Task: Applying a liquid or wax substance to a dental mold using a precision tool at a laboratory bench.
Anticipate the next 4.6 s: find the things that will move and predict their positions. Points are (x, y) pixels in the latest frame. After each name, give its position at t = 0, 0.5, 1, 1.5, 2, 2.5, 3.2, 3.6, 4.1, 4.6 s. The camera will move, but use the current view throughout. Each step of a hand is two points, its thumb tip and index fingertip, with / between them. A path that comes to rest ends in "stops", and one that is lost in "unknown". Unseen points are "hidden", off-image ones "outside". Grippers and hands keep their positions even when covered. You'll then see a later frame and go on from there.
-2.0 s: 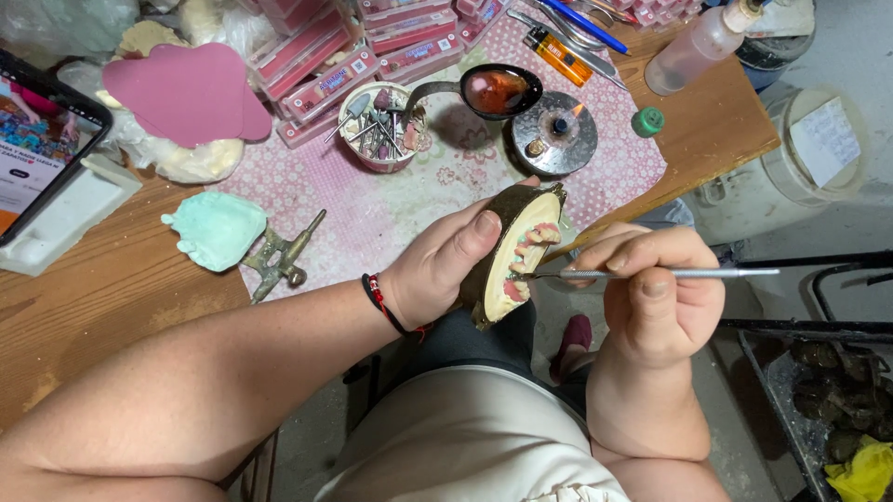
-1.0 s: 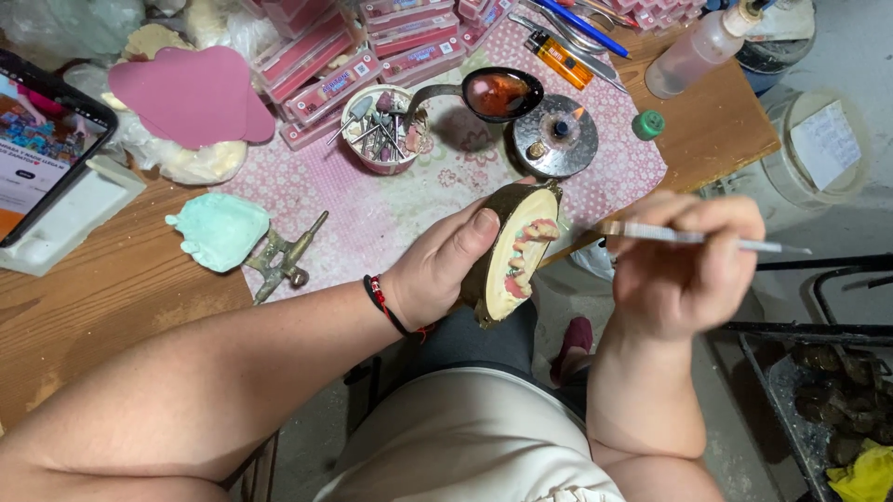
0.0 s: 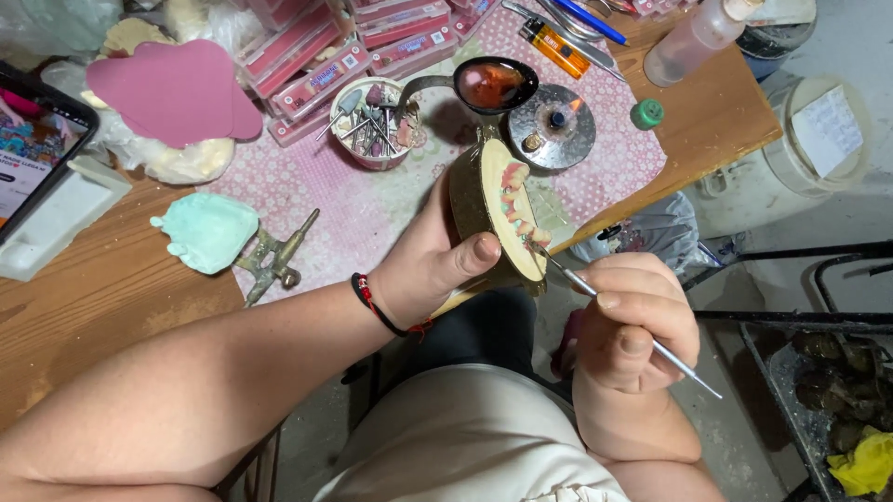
brass flask with plaster denture mold: (500, 215) (498, 212) (501, 213) (505, 227) (501, 218) (502, 218) (503, 221) (503, 220) (506, 236) (512, 250)
thin metal wax carving tool: (628, 321) (611, 328) (628, 326) (663, 243) (610, 335) (575, 332) (577, 338) (575, 333) (662, 251) (635, 238)
left hand: (490, 247)/(508, 161) (492, 250)/(505, 169) (494, 256)/(494, 158) (502, 261)/(502, 160) (492, 248)/(502, 163) (489, 248)/(498, 171) (489, 256)/(497, 167) (505, 254)/(496, 156) (489, 235)/(530, 184) (490, 231)/(533, 215)
right hand: (634, 335)/(606, 305) (616, 343)/(591, 308) (636, 345)/(618, 316) (672, 238)/(648, 237) (614, 358)/(595, 320) (573, 355)/(560, 318) (572, 360)/(561, 325) (559, 339)/(550, 327) (693, 250)/(658, 245) (662, 228)/(631, 237)

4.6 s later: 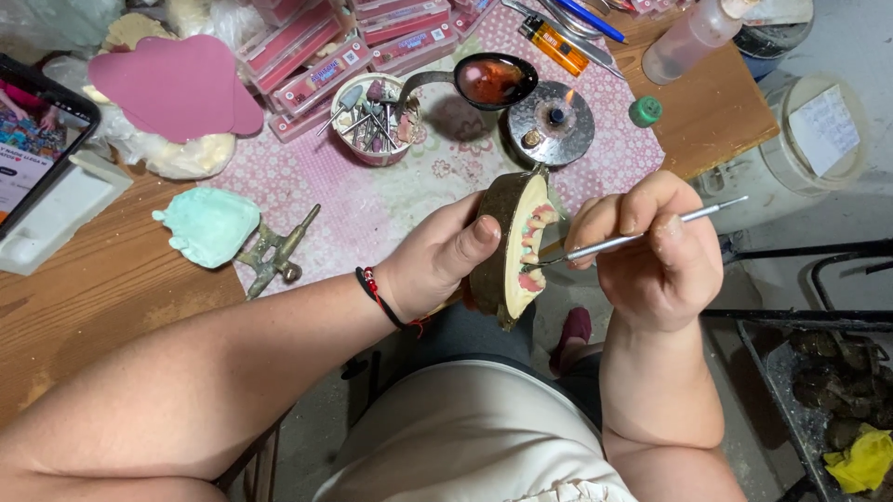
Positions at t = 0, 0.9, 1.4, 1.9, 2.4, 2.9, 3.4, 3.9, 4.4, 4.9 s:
brass flask with plaster denture mold: (513, 245) (506, 224) (505, 223) (504, 220) (503, 220) (500, 219) (500, 221) (497, 222) (491, 227) (500, 254)
thin metal wax carving tool: (636, 233) (595, 332) (625, 310) (619, 302) (623, 290) (641, 191) (640, 201) (654, 149) (627, 137) (631, 138)
left hand: (492, 226)/(535, 211) (482, 215)/(529, 193) (496, 198)/(524, 172) (496, 194)/(521, 167) (489, 194)/(512, 163) (470, 193)/(507, 154) (473, 202)/(505, 153) (464, 187)/(513, 165) (435, 177)/(506, 182) (441, 194)/(540, 226)
right hand: (663, 223)/(632, 233) (605, 365)/(590, 323) (659, 337)/(611, 307) (655, 317)/(610, 301) (662, 296)/(617, 290) (650, 182)/(627, 171) (643, 191)/(625, 178) (639, 196)/(666, 123) (625, 141)/(624, 132) (635, 151)/(651, 147)

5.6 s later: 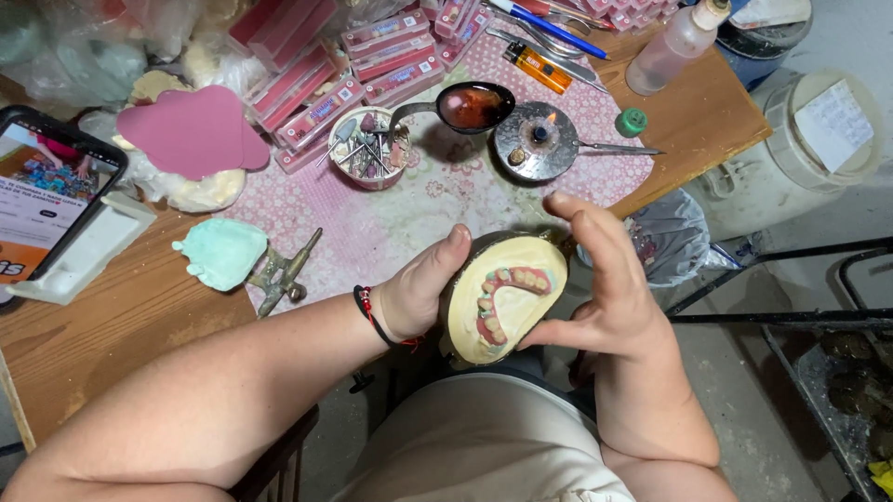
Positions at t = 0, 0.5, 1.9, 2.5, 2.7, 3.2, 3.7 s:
brass flask with plaster denture mold: (505, 297) (528, 361) outside outside outside outside outside
left hand: (474, 215)/(526, 274) (513, 271)/(520, 350) outside outside outside outside outside
right hand: (517, 340)/(584, 211) (521, 399)/(610, 304) outside outside outside outside outside

